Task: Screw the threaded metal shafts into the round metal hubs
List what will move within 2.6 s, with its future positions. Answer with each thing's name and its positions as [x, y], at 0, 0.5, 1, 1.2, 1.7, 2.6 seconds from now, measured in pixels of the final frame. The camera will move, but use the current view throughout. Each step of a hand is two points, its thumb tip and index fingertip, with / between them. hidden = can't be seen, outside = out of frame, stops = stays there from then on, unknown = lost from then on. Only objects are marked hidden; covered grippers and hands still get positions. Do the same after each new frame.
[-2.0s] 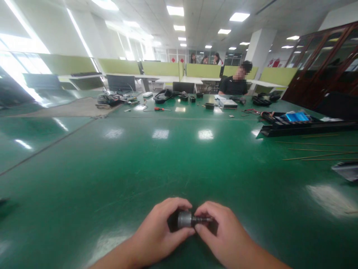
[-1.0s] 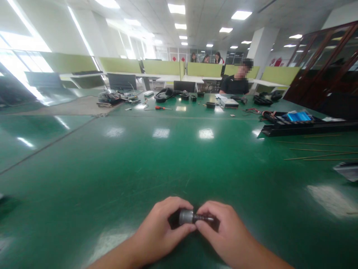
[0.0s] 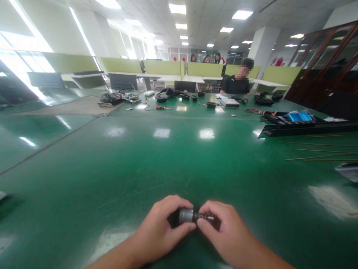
round metal hub with threaded shaft: [190, 215] [189, 214] [189, 214] [188, 213] [186, 212] [183, 208]
left hand: [191, 224]/[192, 213] [191, 222]/[192, 210] [190, 221]/[191, 210] [189, 221]/[190, 208] [190, 219]/[190, 206] [186, 215]/[186, 203]
right hand: [200, 223]/[200, 226] [201, 220]/[202, 226] [202, 217]/[203, 226] [202, 216]/[204, 226] [202, 212]/[208, 228] [205, 206]/[208, 228]

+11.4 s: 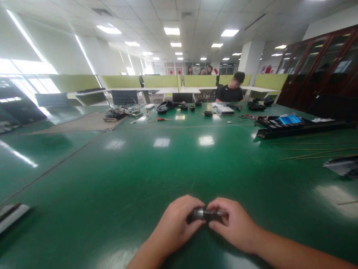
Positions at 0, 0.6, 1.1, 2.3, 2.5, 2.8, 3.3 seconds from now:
right hand: [213, 224]/[207, 217] [211, 222]/[209, 221] [210, 222]/[210, 223] [209, 218]/[215, 217] stops

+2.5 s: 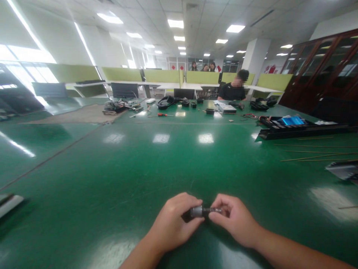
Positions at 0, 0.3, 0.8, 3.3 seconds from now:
left hand: [201, 217]/[204, 206] [199, 216]/[203, 206] [198, 216]/[202, 205] [133, 213]/[129, 200]
right hand: [209, 215]/[214, 216] [209, 215]/[214, 216] [210, 215]/[215, 216] [204, 217]/[200, 209]

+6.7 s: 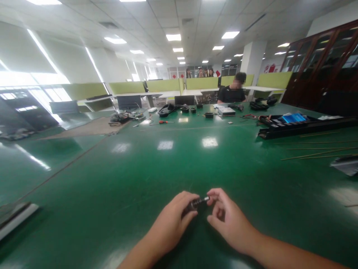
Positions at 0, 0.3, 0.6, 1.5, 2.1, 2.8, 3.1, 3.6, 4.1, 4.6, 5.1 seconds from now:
round metal hub with threaded shaft: [195, 204] [194, 209] [197, 214] [200, 216] [199, 217] [198, 216] [197, 217] [197, 215] [197, 215] [196, 214] [193, 213]
left hand: [195, 213]/[201, 203] [193, 219]/[197, 202] [197, 221]/[201, 211] [200, 225]/[203, 212] [200, 227]/[204, 213] [199, 225]/[202, 211] [200, 225]/[202, 212] [199, 224]/[202, 211] [198, 223]/[201, 210] [197, 222]/[200, 209] [193, 221]/[199, 208]
right hand: [211, 218]/[207, 198] [211, 221]/[205, 201] [209, 223]/[202, 215] [205, 223]/[205, 224] [205, 220]/[206, 225] [206, 219]/[208, 225] [205, 220]/[207, 225] [204, 221]/[208, 224] [205, 220]/[208, 222] stops

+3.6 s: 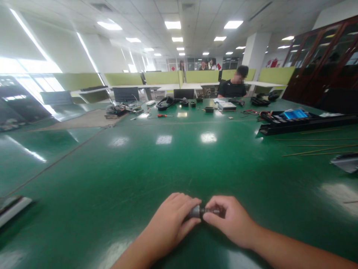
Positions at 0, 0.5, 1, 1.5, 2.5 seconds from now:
round metal hub with threaded shaft: [197, 211] [197, 211] [196, 210] [193, 209] [190, 208]
left hand: [199, 220]/[202, 206] [198, 219]/[201, 206] [197, 218]/[200, 205] [193, 217]/[198, 204] [188, 215]/[194, 202]

